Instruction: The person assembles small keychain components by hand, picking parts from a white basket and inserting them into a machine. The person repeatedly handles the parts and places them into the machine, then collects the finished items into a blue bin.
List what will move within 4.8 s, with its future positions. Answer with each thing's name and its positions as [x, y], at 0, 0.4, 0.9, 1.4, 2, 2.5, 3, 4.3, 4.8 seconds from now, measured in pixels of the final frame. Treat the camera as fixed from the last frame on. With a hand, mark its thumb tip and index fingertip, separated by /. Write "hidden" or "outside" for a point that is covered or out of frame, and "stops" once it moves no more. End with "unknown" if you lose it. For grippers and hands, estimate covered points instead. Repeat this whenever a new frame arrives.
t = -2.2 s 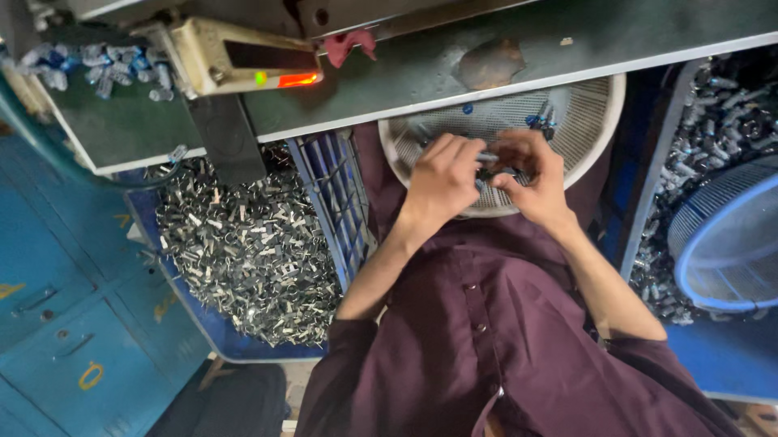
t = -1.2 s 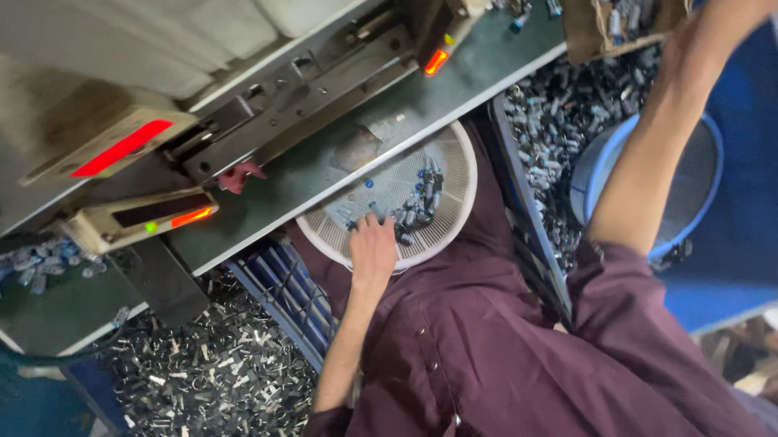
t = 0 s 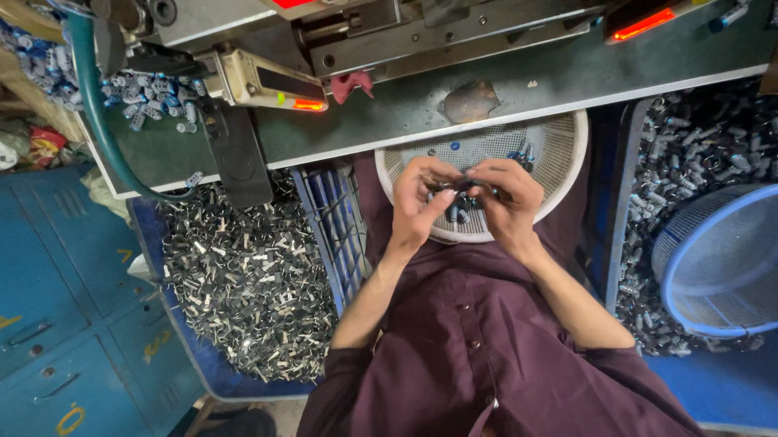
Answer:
small gray and blue part: [462, 185] [478, 182] [455, 32] hidden hidden hidden hidden hidden hidden
small gray and blue part: hidden hidden hidden hidden [471, 190] [488, 170] hidden hidden hidden
small gray and blue part: hidden hidden hidden hidden hidden hidden hidden [433, 183] [451, 105]
left hand: [453, 189]/[449, 171] [458, 194]/[451, 190] [453, 200]/[446, 191] [460, 189]/[460, 181] [463, 194]/[457, 182] [427, 209]/[425, 200] [397, 209]/[416, 218] [426, 199]/[423, 193] [342, 236]/[356, 229]
right hand: [472, 186]/[475, 173] [476, 179]/[488, 165] [480, 49]/[481, 47] [506, 51]/[486, 48] [484, 187]/[489, 178] [490, 163]/[501, 153] [493, 4]/[464, 7] [441, 184]/[451, 171] [461, 100]/[470, 95]

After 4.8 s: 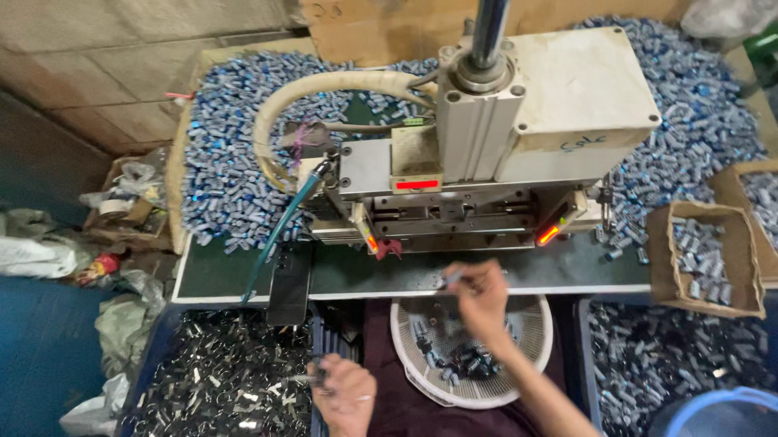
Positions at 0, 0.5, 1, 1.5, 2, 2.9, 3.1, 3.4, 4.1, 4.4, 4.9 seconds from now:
small gray and blue part: [451, 279] [453, 203] hidden hidden hidden hidden hidden hidden hidden hidden hidden
small gray and blue part: hidden hidden hidden [440, 323] [449, 320] [454, 212] hidden hidden hidden hidden hidden
small gray and blue part: hidden hidden hidden hidden hidden hidden hidden [434, 335] [473, 315] [475, 199] hidden
left hand: [348, 373]/[361, 369] [453, 361]/[444, 348] [443, 351]/[445, 346] [444, 332]/[438, 323] [439, 328]/[437, 324] [424, 343]/[426, 353] [426, 333]/[427, 336] [432, 342]/[427, 326] [356, 382]/[365, 384] [339, 377]/[358, 378] [262, 304]/[247, 284]
right hand: [458, 278]/[464, 274] [467, 211]/[461, 202] [464, 300]/[456, 292] [453, 334]/[451, 322] [451, 328]/[460, 318] [465, 205]/[468, 204] [477, 246]/[470, 241] [444, 335]/[442, 327] [469, 304]/[482, 303] [497, 204]/[493, 200] [475, 226]/[466, 226]

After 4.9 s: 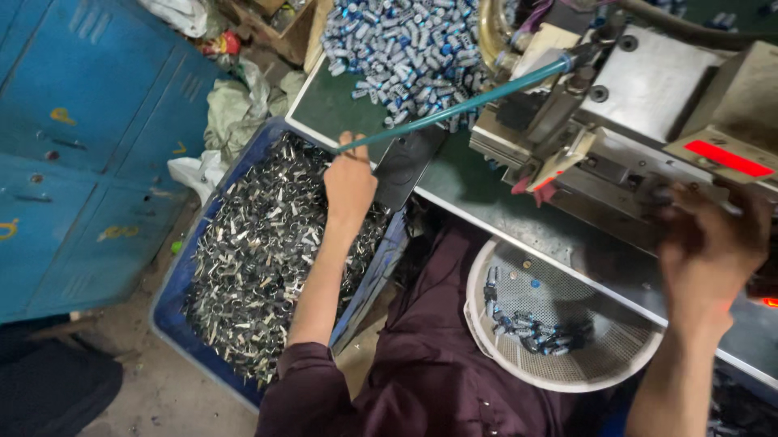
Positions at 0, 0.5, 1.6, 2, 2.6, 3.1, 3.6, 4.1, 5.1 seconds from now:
small gray and blue part: hidden hidden [490, 297] [520, 306] [553, 316] [556, 321] [632, 279] [662, 198] hidden
left hand: [364, 170]/[360, 142] [408, 91]/[390, 65] [471, 286]/[480, 286] [527, 298]/[536, 290] [549, 321]/[555, 302] [548, 314]/[555, 306] [503, 286]/[507, 285] [482, 270]/[487, 291] [532, 302]/[536, 292]
right hand: [666, 229]/[657, 224] [539, 305]/[540, 300] [484, 308]/[503, 286] [517, 314]/[548, 300] [551, 316]/[571, 318] [545, 320]/[570, 326] [633, 269]/[659, 278] [681, 220]/[672, 210] [549, 307]/[567, 316]

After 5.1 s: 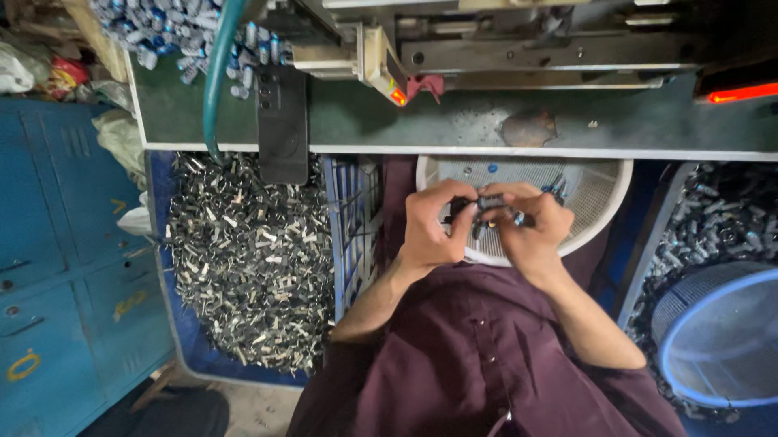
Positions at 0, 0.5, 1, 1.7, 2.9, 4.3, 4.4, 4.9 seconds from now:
small gray and blue part: [490, 202] [569, 95] hidden hidden hidden hidden hidden hidden
small gray and blue part: hidden hidden hidden [516, 212] [540, 43] hidden hidden hidden
small gray and blue part: hidden hidden hidden hidden hidden [414, 209] [419, 212] [512, 92]
left hand: [476, 206]/[475, 195] [462, 229]/[471, 228] [526, 210]/[522, 200] [484, 207]/[490, 195] [454, 242]/[465, 249] [394, 219]/[394, 210] [401, 222]/[401, 213] [328, 224]/[340, 219]
right hand: [502, 195]/[519, 199] [570, 93]/[609, 97] [599, 64]/[580, 50] [525, 208]/[533, 201] [556, 48]/[556, 24] [427, 215]/[426, 209] [427, 222]/[430, 216] [522, 96]/[534, 94]

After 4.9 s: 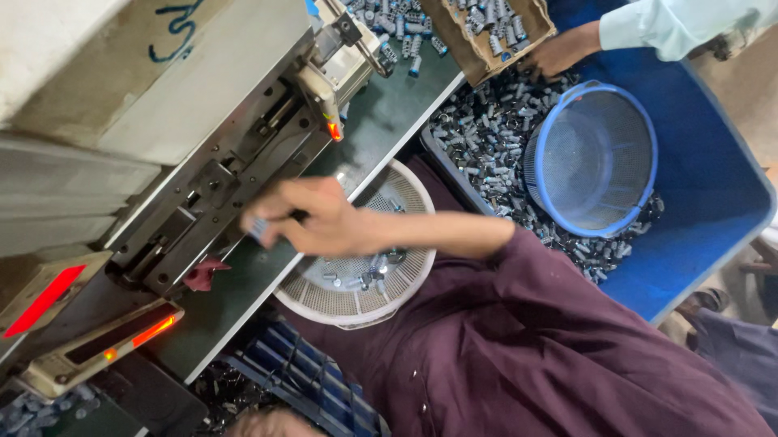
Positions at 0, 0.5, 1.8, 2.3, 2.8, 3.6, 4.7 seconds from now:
blue mesh basket: [592, 159] [592, 159] [644, 161] hidden hidden outside outside
left hand: [266, 416]/[274, 400] [362, 312]/[353, 292] [387, 277]/[370, 271] [387, 278]/[370, 272] [386, 276]/[372, 269] [504, 175]/[525, 131] [495, 168]/[496, 149]
right hand: [270, 219]/[269, 216] [223, 197]/[195, 182] [735, 209]/[733, 216] [658, 80]/[658, 88] [570, 69]/[567, 88] [505, 176]/[539, 121] [496, 193]/[519, 153]

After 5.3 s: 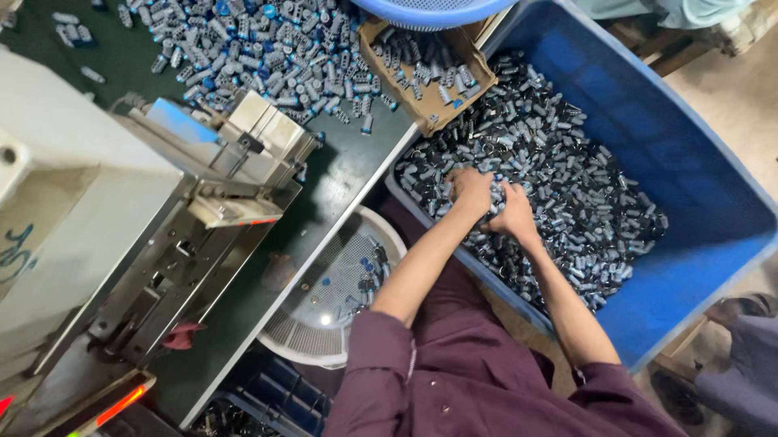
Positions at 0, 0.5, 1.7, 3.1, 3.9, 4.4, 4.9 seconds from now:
handful of gray parts with clips: [496, 197] [495, 198] [394, 313] [334, 263] stops
handful of gray parts with clips: hidden hidden hidden hidden [445, 195] [446, 198] [489, 203]
left hand: [495, 181]/[478, 179] [486, 182]/[488, 172] [391, 345]/[353, 296] [448, 181]/[453, 154] [440, 201]/[439, 176] [424, 206]/[426, 188] [470, 213]/[494, 180]
right hand: [483, 224]/[503, 177] [475, 223]/[493, 190] [420, 329]/[406, 284] [445, 219]/[462, 166] [443, 221]/[456, 170] [442, 225]/[459, 179] [470, 234]/[494, 182]

